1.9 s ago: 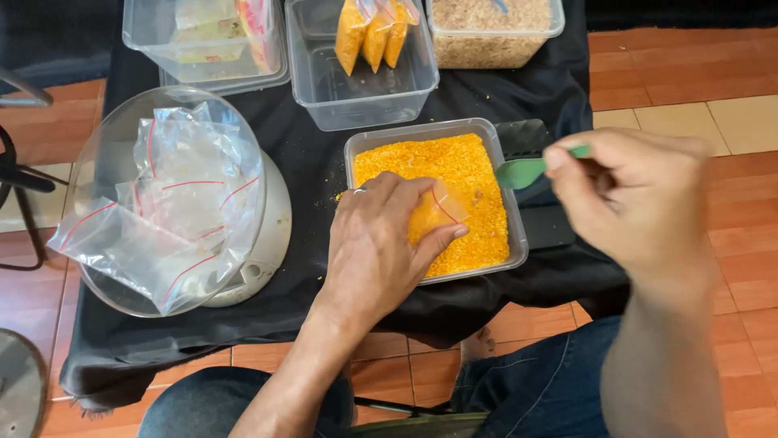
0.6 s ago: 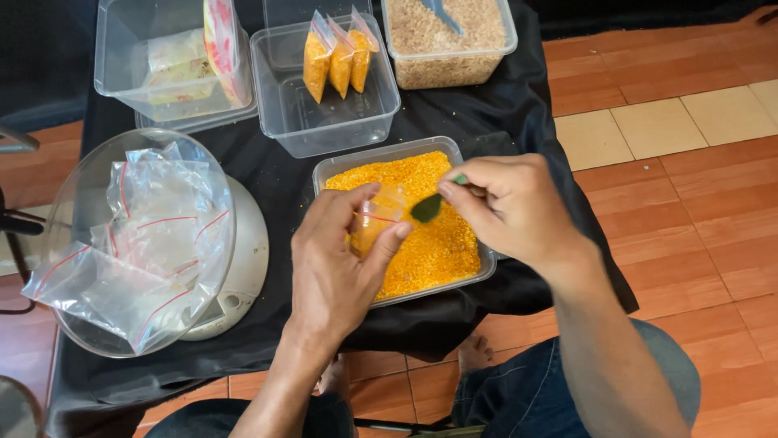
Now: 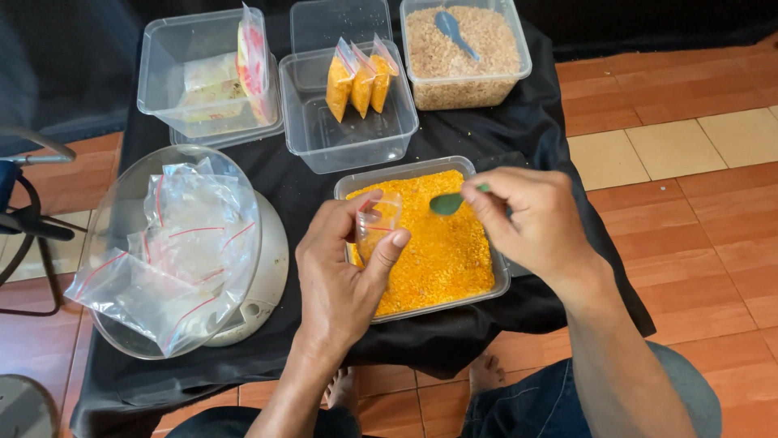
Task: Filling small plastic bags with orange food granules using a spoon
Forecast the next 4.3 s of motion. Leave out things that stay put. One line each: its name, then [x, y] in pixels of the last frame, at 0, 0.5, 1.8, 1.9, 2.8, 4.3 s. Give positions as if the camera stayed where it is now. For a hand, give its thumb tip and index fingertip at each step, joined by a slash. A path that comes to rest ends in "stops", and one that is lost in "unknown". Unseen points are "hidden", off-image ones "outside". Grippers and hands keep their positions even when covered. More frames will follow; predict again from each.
green plastic spoon: [458, 198] [464, 225] [458, 217] [474, 207] [475, 216] [476, 208]
small clear zip bag with red seal: [377, 226] [415, 247] stops
left hand: [402, 230]/[380, 195] [437, 260]/[413, 230] [443, 264]/[416, 234] stops
right hand: [467, 192]/[464, 199] [470, 210]/[496, 248] [460, 201]/[466, 228] [483, 185]/[477, 201] [484, 198]/[477, 212] [488, 199]/[477, 213]

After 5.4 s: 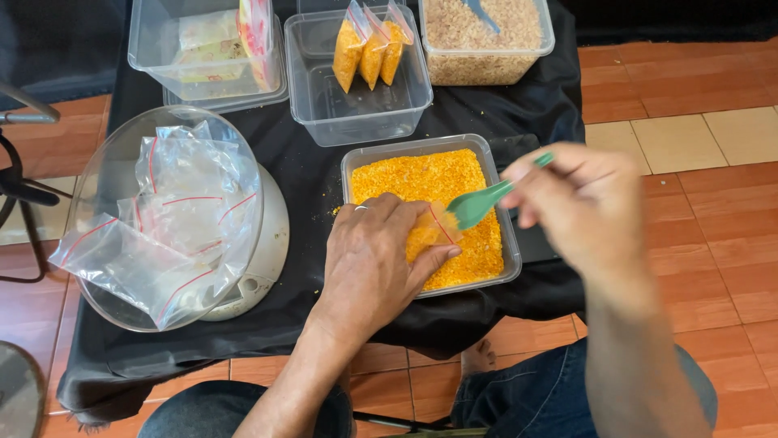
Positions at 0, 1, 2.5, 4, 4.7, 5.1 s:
green plastic spoon: [494, 195] [524, 172] [467, 209] [490, 202] [507, 191] [516, 188]
right hand: [513, 167]/[502, 171] [547, 141]/[535, 152] [484, 194]/[472, 208] [501, 180]/[491, 199] [527, 168]/[515, 171] [531, 165]/[522, 181]

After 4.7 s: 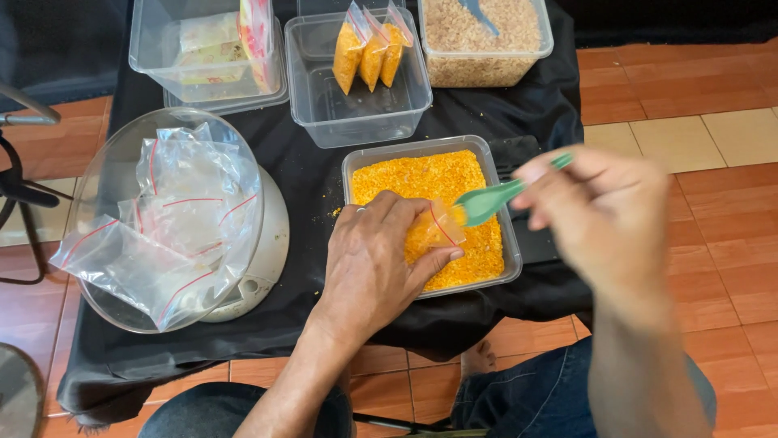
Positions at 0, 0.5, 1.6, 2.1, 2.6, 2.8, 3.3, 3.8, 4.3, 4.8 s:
green plastic spoon: [506, 192] [515, 189] [513, 190] [519, 187] [467, 216] [500, 200] [486, 206] [518, 181] [510, 184] [458, 211]
small clear zip bag with red seal: [433, 231] [431, 232] [433, 232] [433, 234] [429, 238] [432, 233] [433, 238] [435, 240] [436, 234] [435, 247]
left hand: [460, 249]/[428, 210] [461, 250]/[428, 211] [463, 252]/[427, 210] [466, 257]/[428, 210] [465, 256]/[429, 207] [465, 255]/[430, 210] [464, 262]/[431, 212] [447, 261]/[429, 217] [455, 252]/[432, 208] [452, 264]/[431, 211]
right hand: [525, 169]/[514, 172] [529, 166]/[521, 182] [531, 167]/[522, 175] [531, 162]/[524, 171] [479, 206]/[469, 213] [520, 182]/[511, 192] [493, 187]/[487, 206] [532, 152]/[524, 166] [529, 158]/[518, 160] [472, 189]/[463, 198]

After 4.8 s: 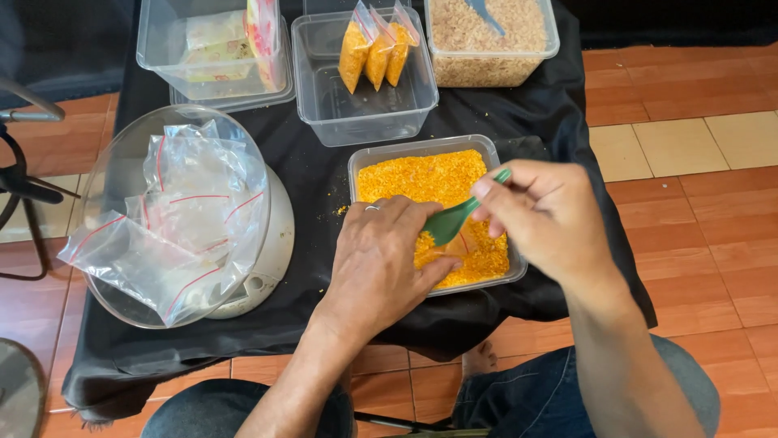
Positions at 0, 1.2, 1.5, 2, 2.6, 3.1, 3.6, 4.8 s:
green plastic spoon: [463, 211] [480, 197] [518, 177] [489, 188] [471, 203] [505, 185] [525, 175] [498, 197]
small clear zip bag with red seal: [439, 246] [426, 206] [431, 223] [435, 225] [438, 229] [417, 217] [435, 230] [438, 232]
left hand: [456, 263]/[436, 210] [427, 217]/[415, 161] [452, 245]/[430, 185] [450, 244]/[432, 185] [470, 249]/[424, 178] [441, 226]/[424, 162] [460, 246]/[432, 176] [459, 247]/[438, 193]
right hand: [477, 188]/[468, 198] [481, 185]/[475, 200] [531, 156]/[522, 166] [508, 166]/[500, 167] [483, 185]/[472, 206] [516, 163]/[509, 183] [545, 148]/[533, 154] [513, 176]/[503, 187]

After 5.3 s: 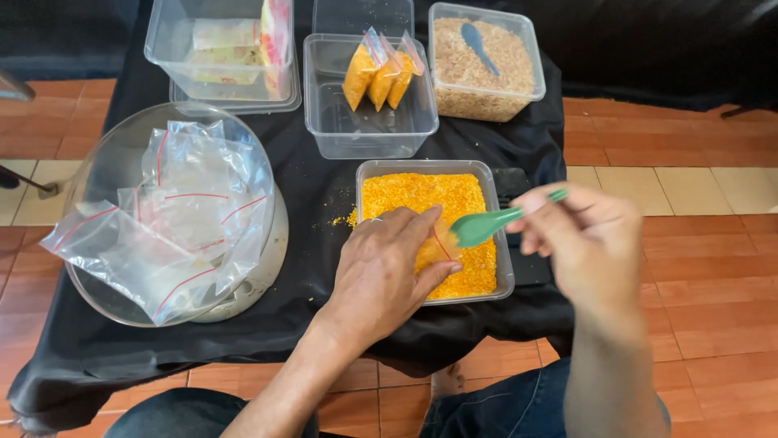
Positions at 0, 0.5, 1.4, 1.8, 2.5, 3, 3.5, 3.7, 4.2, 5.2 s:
green plastic spoon: [502, 218] [478, 232] [517, 210] [484, 228] [480, 224] [478, 228] [516, 211] [472, 226] [475, 231] [518, 211]
right hand: [526, 198]/[512, 202] [485, 218]/[481, 238] [543, 193]/[530, 198] [496, 211]/[490, 225] [501, 211]/[489, 215] [489, 211]/[482, 228] [541, 189]/[529, 194] [493, 215]/[481, 221] [480, 215]/[476, 235] [540, 195]/[529, 204]

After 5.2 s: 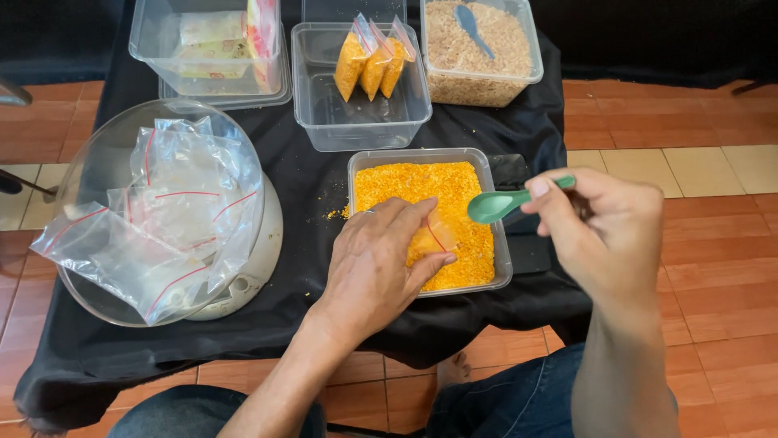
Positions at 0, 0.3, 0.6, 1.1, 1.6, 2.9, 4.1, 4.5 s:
green plastic spoon: [514, 200] [480, 215] [521, 196] [458, 226] [469, 214] [477, 219] [476, 229] [512, 204]
left hand: [450, 256]/[434, 206] [455, 259]/[434, 206] [457, 261]/[435, 207] [455, 260]/[434, 206] [454, 259]/[435, 207] [454, 260]/[433, 207] [452, 258]/[433, 207] [453, 262]/[423, 175]
right hand: [537, 182]/[525, 192] [489, 198]/[489, 221] [544, 169]/[531, 178] [472, 216]/[461, 220] [476, 197]/[472, 218] [481, 204]/[484, 230] [482, 209]/[481, 236] [534, 178]/[523, 187]

